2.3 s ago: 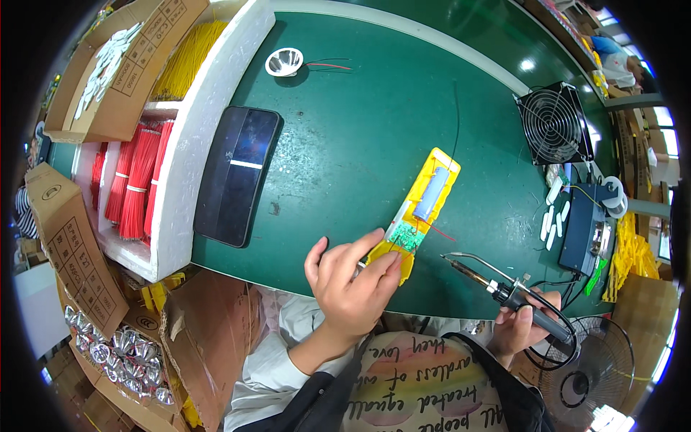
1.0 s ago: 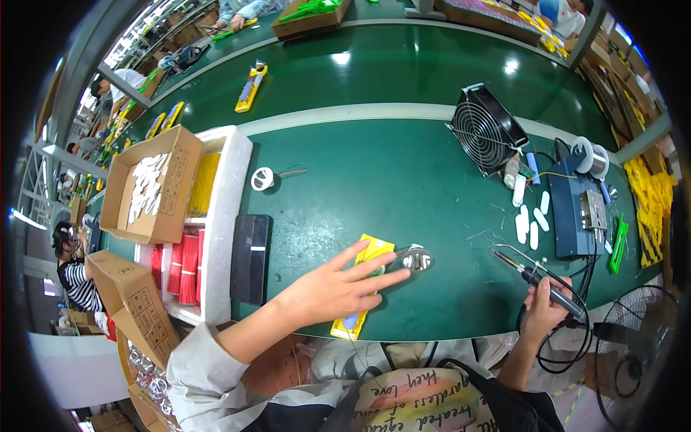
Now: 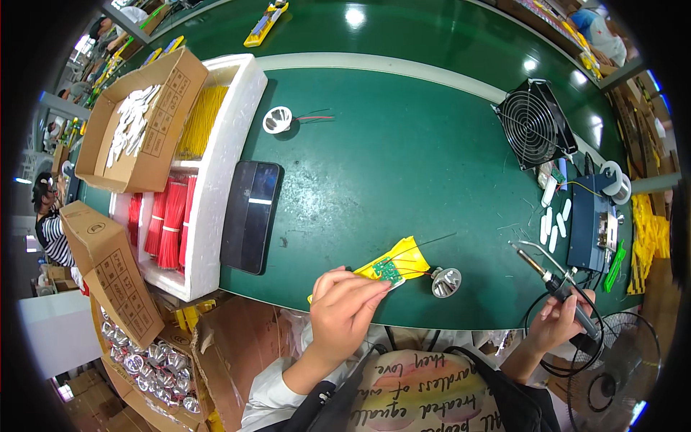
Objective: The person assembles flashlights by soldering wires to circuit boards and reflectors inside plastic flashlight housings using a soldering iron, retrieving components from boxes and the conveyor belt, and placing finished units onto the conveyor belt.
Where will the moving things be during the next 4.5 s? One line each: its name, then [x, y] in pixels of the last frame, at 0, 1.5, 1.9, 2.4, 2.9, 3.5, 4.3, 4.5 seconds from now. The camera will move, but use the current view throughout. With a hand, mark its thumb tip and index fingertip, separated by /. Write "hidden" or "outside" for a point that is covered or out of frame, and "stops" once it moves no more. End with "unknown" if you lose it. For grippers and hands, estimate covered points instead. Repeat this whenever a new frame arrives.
soldering iron: [561, 292] [477, 286] [483, 287] [490, 288] [550, 285] [552, 272] stops
right hand: [574, 296]/[572, 293] [477, 289]/[493, 276] unknown

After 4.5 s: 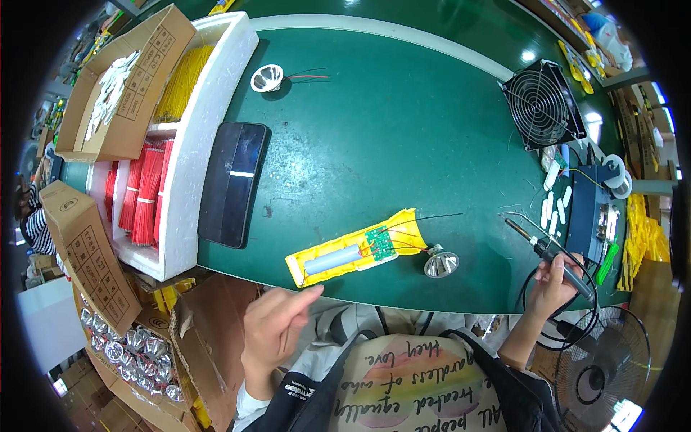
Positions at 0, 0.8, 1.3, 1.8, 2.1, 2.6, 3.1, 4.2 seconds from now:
soldering iron: [552, 257] [558, 271] [481, 275] [476, 270] [477, 270] [476, 269] [482, 278] [486, 267]
left hand: [312, 313]/[319, 295] [352, 272]/[352, 264] [359, 272]/[361, 264] [361, 269]/[364, 263] [361, 269]/[363, 261] [360, 270]/[363, 261] [363, 270]/[362, 260] [365, 268]/[366, 260]
right hand: [560, 255]/[561, 256] [565, 268]/[565, 266] [487, 277]/[502, 267] [482, 272]/[495, 262] [482, 270]/[497, 261] [482, 269]/[496, 259] [478, 284]/[494, 268] [477, 273]/[491, 256]

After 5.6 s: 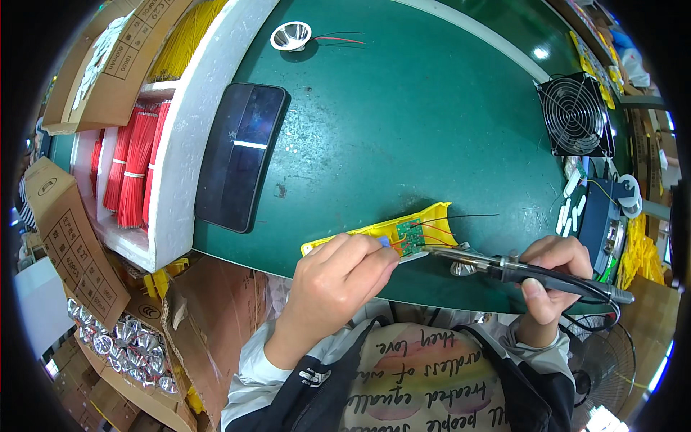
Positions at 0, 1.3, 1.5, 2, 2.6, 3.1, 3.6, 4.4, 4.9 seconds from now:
soldering iron: [523, 272] [510, 264] [511, 266] [509, 264] [519, 265] [510, 266] [510, 267] [515, 266] [528, 267]

